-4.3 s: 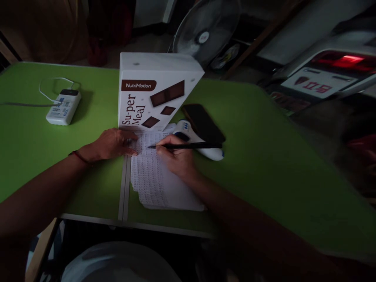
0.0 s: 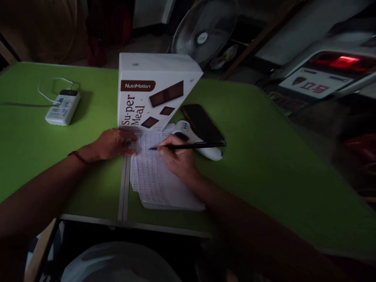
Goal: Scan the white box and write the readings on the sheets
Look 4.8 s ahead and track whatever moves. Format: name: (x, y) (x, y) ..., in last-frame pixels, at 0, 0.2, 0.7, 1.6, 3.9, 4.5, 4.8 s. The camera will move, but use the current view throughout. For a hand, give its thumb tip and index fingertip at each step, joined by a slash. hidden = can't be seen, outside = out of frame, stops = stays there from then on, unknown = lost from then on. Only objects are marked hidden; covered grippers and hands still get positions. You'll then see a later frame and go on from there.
black pen: (187, 146) (186, 147) (186, 147) (186, 146) (171, 187) stops
white and blue infrared thermometer: (194, 139) (194, 139) (194, 139) (194, 139) (169, 146) (170, 148) (166, 149)
left hand: (135, 154)/(136, 141) (134, 155)/(136, 141) (135, 155)/(136, 141) (135, 155)/(135, 141) (138, 126)/(137, 117) stops
right hand: (159, 148)/(161, 152) (158, 148)/(162, 152) (157, 148)/(161, 152) (158, 146)/(160, 151) (154, 148)/(151, 150) (155, 147)/(153, 155) (152, 148)/(150, 156)

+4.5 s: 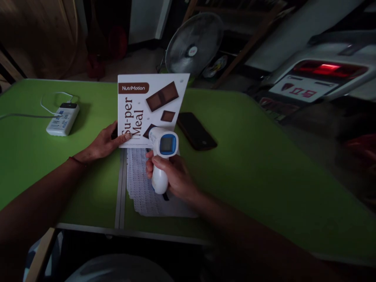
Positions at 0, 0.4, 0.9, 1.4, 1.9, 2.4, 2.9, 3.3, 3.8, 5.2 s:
black pen: (164, 195) (164, 195) (164, 195) (164, 195) (164, 195) (161, 163) (184, 166) (181, 164) (178, 166) (181, 165)
white Super Meal box: (150, 110) (149, 109) (149, 109) (142, 104) stops
white and blue infrared thermometer: (162, 157) (159, 158) (159, 158) (176, 150) (175, 147) (180, 151) stops
left hand: (133, 136)/(133, 126) (132, 136)/(133, 128) (132, 136)/(131, 128) (124, 132)/(112, 109) (125, 135)/(118, 115) (132, 152)/(111, 121) (136, 156)/(112, 122) stops
right hand: (148, 156)/(147, 163) (146, 156)/(145, 164) (145, 156)/(145, 163) (164, 152)/(175, 154) (164, 153)/(169, 148) (158, 157)/(153, 147) (153, 160)/(150, 159) (151, 159)/(149, 160) (150, 162)/(149, 163) (153, 160)/(153, 162)

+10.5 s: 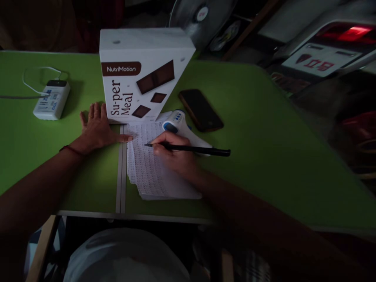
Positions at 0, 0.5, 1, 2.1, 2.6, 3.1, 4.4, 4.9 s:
black pen: (187, 149) (183, 150) (185, 150) (186, 149) (170, 163) (175, 178) stops
white Super Meal box: (142, 77) (142, 77) (142, 77) (142, 77) (142, 77) hidden (157, 95) (158, 94)
white and blue infrared thermometer: (185, 132) (185, 132) (185, 132) (185, 132) (185, 132) (179, 128) (179, 123) (177, 123)
right hand: (154, 146)/(153, 148) (151, 148)/(151, 150) (152, 148)/(152, 150) (155, 146)/(155, 148) (154, 148)/(144, 151) (178, 139)/(181, 133) (162, 131)/(157, 133) (158, 134)/(154, 135)

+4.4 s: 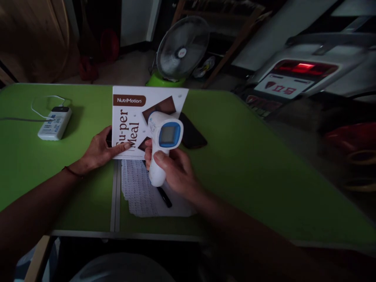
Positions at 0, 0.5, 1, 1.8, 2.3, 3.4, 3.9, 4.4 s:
white Super Meal box: (146, 121) (146, 121) (146, 121) (146, 120) (133, 109) (129, 109) stops
white and blue infrared thermometer: (162, 146) (161, 146) (161, 146) (159, 146) (163, 152) (173, 156) stops
black smartphone: (192, 132) (192, 132) (192, 132) (192, 132) (192, 132) (184, 128) hidden hidden
left hand: (133, 147)/(124, 136) (134, 146)/(124, 135) (134, 146)/(125, 134) (134, 148)/(125, 133) (123, 135)/(112, 122) stops
right hand: (149, 152)/(148, 153) (147, 154)/(145, 154) (146, 154)/(144, 152) (145, 156)/(143, 152) (163, 164)/(157, 151) (178, 136)/(190, 134) unknown

